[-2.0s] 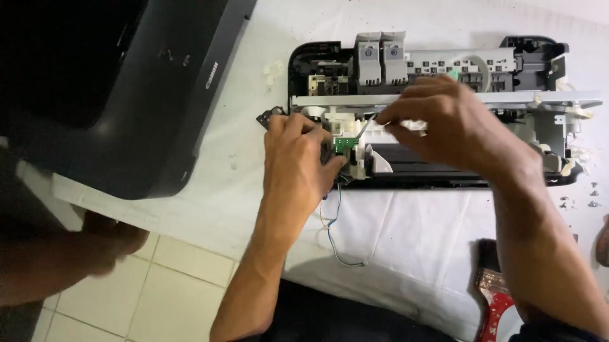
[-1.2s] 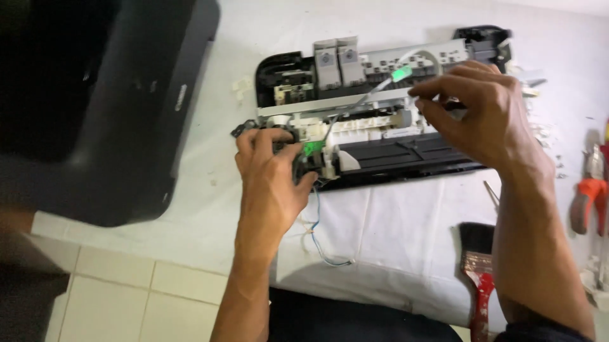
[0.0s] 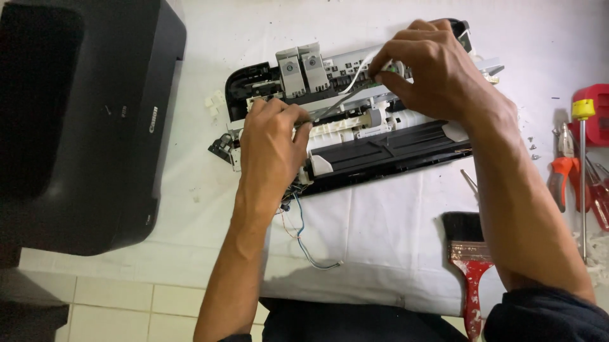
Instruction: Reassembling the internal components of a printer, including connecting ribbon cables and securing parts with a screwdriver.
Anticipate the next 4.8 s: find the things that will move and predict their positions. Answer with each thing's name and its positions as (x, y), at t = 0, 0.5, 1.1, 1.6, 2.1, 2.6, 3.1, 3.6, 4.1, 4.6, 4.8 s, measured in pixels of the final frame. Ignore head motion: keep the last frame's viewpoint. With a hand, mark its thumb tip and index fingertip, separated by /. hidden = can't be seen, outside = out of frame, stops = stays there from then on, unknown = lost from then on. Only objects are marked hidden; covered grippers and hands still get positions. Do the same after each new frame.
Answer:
small green circuit board with ribbon cable: (391, 69) (374, 99) hidden hidden hidden hidden hidden hidden hidden hidden hidden
left hand: (307, 126)/(305, 119) (285, 126)/(284, 117) (298, 124)/(292, 117) (294, 128)/(298, 125) (294, 126)/(295, 121) (322, 125)/(318, 122) (325, 119)/(321, 113) (328, 114)/(328, 107) stops
right hand: (374, 76)/(372, 71) (378, 92)/(371, 88) (342, 107)/(341, 102) (352, 116)/(353, 117) (357, 124)/(352, 120) (363, 121)/(360, 113) (360, 114)/(361, 111) (360, 110)/(361, 109) (360, 110)/(363, 108) (360, 108)/(364, 111) (361, 104)/(362, 105)

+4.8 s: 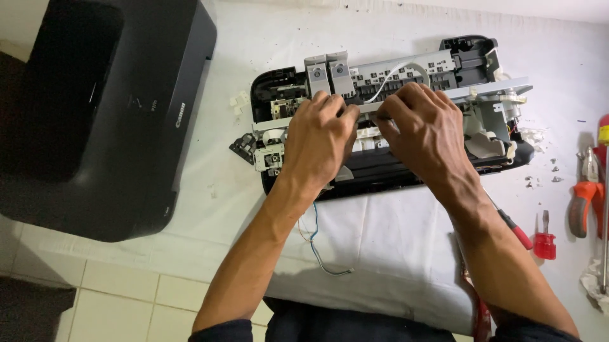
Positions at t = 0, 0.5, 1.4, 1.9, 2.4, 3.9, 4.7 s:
left hand: (351, 121)/(353, 118) (358, 121)/(360, 114) (381, 114)/(385, 115) (383, 114)/(386, 117) (382, 110)/(382, 113) (383, 107)/(391, 106) (373, 118)/(382, 105)
right hand: (385, 115)/(385, 115) (412, 123)/(414, 105) (416, 121)/(414, 109) (414, 123)/(414, 109) (411, 122)/(414, 117) (420, 114)/(414, 107) (439, 118)/(441, 101)

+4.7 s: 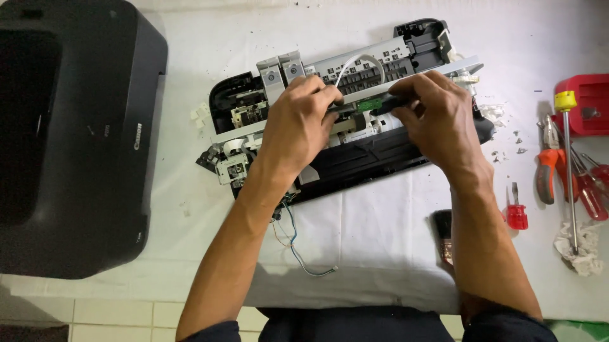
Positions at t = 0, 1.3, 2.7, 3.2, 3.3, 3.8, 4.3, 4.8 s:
small green circuit board with ribbon cable: (370, 105) (368, 105) (363, 119) (355, 117) stops
left hand: (331, 116)/(337, 102) (319, 126)/(325, 112) (301, 132)/(296, 131) (306, 128)/(302, 125) (309, 125)/(306, 123) (312, 129)/(307, 128) (315, 129)/(307, 128) (315, 133)/(314, 124)
right hand: (396, 108)/(395, 90) (376, 110)/(377, 99) (370, 126)/(371, 112) (363, 123)/(361, 114) (361, 122)/(359, 112) (364, 123)/(361, 111) (364, 121)/(361, 110) (367, 125)/(364, 117)

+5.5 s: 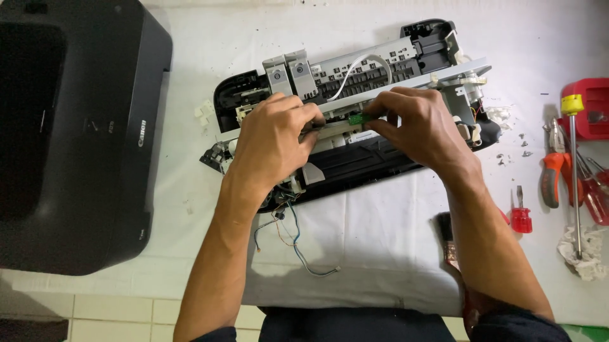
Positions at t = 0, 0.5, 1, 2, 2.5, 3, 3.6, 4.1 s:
left hand: (316, 136)/(316, 127) (318, 132)/(314, 124) (324, 126)/(321, 117) (333, 108)/(333, 115) (328, 110)/(334, 115) (332, 113)/(340, 110) (338, 114)/(344, 116) (336, 114)/(342, 118)

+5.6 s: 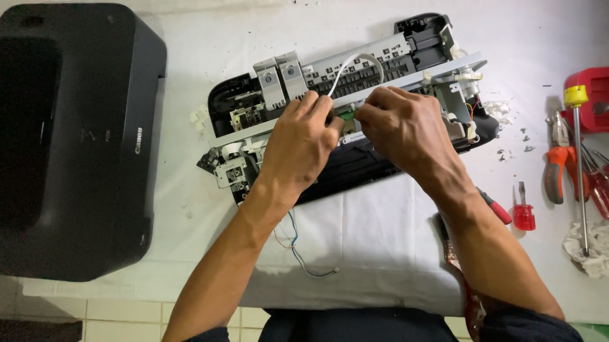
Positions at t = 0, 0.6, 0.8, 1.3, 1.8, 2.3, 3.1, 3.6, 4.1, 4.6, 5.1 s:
left hand: (331, 122)/(332, 131) (334, 125)/(333, 133) (329, 121)/(331, 126) (337, 120)/(332, 113) (331, 120)/(335, 111) (341, 119)/(341, 100) (337, 115)/(337, 115) (328, 113)/(336, 112) (334, 110)/(336, 114) stops
right hand: (364, 116)/(364, 123) (362, 119)/(366, 126) (366, 112)/(367, 121) (363, 114)/(364, 113) (364, 115)/(363, 113) (382, 101)/(373, 100) (370, 105)/(365, 109) (372, 109)/(374, 113) (358, 110)/(371, 111) (358, 110)/(366, 109) (366, 108)/(369, 110)

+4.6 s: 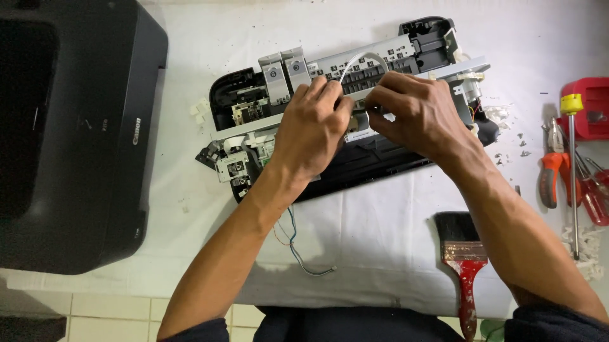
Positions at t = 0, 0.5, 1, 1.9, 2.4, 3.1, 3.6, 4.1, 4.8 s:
small green circuit board with ribbon cable: hidden (356, 111) (355, 110) (361, 104) (359, 104) (362, 104) (364, 103) (364, 105) (373, 104)
left hand: (342, 107)/(344, 109) (340, 105)/(343, 108) (342, 103)/(345, 107) (335, 109)/(337, 113) (343, 106)/(342, 108) (345, 104)/(344, 107) (349, 103)/(347, 105) (348, 107)/(347, 112) (356, 111)/(359, 104)
right hand: (363, 109)/(372, 107) (373, 106)/(375, 108) (372, 103)/(376, 112) (374, 119)/(376, 126) (373, 121)/(371, 125) (373, 122)/(375, 127) (372, 123)/(378, 128) (374, 126)/(377, 131) (567, 115)/(542, 118)

